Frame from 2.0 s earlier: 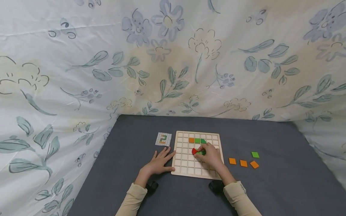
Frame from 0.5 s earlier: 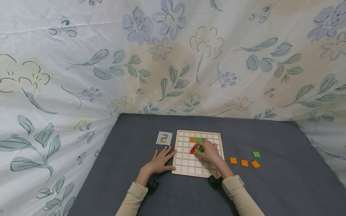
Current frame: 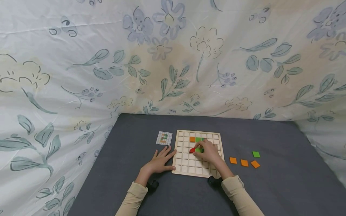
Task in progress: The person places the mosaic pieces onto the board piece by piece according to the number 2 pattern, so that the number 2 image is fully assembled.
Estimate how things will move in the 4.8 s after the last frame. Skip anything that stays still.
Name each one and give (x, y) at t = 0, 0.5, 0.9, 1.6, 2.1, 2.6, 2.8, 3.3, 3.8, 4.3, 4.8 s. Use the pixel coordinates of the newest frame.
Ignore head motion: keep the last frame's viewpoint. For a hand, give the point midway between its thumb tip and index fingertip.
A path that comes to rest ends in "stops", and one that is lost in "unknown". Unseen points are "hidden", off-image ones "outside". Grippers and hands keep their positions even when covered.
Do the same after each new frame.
right hand: (195, 152) (199, 151) (205, 150) (221, 149) (232, 148) (239, 148) (242, 148) (252, 149) (260, 154) stops

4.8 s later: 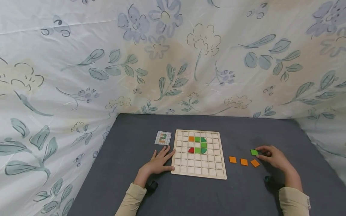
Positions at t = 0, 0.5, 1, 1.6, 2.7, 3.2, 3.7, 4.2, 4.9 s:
light green square tile: (254, 152) (250, 149) (243, 149) (235, 148) (219, 149) (208, 149) (200, 151) (193, 154) (191, 155)
right hand: (258, 154) (254, 152) (247, 150) (238, 149) (222, 151) (211, 151) (203, 153) (196, 156) (194, 157)

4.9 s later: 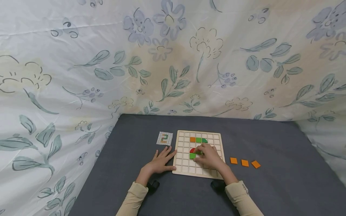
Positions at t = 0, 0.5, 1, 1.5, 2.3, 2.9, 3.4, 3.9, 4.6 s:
right hand: (195, 158) (195, 158) (198, 158) (202, 159) (216, 157) (226, 158) (230, 160) (234, 162) (238, 162)

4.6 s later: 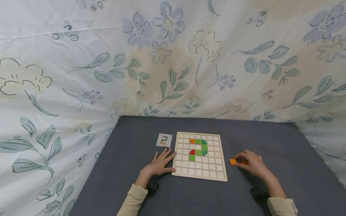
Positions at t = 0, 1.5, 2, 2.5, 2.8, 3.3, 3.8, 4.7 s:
orange square tile: (233, 161) (219, 157) (212, 157) (207, 158) (204, 158) (199, 160) (194, 163) (192, 164)
right hand: (237, 163) (222, 158) (216, 159) (210, 159) (207, 160) (201, 162) (197, 164) (195, 166)

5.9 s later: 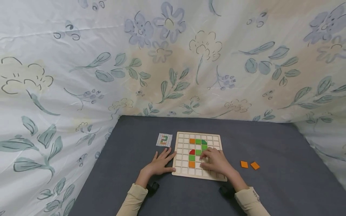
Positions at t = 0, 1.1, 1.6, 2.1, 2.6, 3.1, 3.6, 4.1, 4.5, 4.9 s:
orange square tile: (244, 164) (244, 164) (244, 164) (244, 164) (244, 164) (244, 164) (242, 163) (233, 161) (228, 160) (225, 160)
right hand: (201, 163) (217, 162) (226, 162) (232, 163) (240, 164) (246, 167) (244, 166) (236, 163) (231, 163) (227, 162)

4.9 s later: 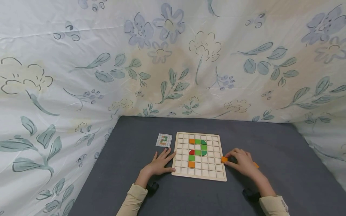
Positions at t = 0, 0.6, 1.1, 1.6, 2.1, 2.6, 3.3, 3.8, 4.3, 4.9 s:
orange square tile: (224, 160) (217, 159) (210, 161) (203, 162) (198, 164) stops
right hand: (227, 161) (219, 162) (211, 163) (204, 164) (200, 166) (200, 167) (201, 167) (202, 167) (209, 165) (218, 165)

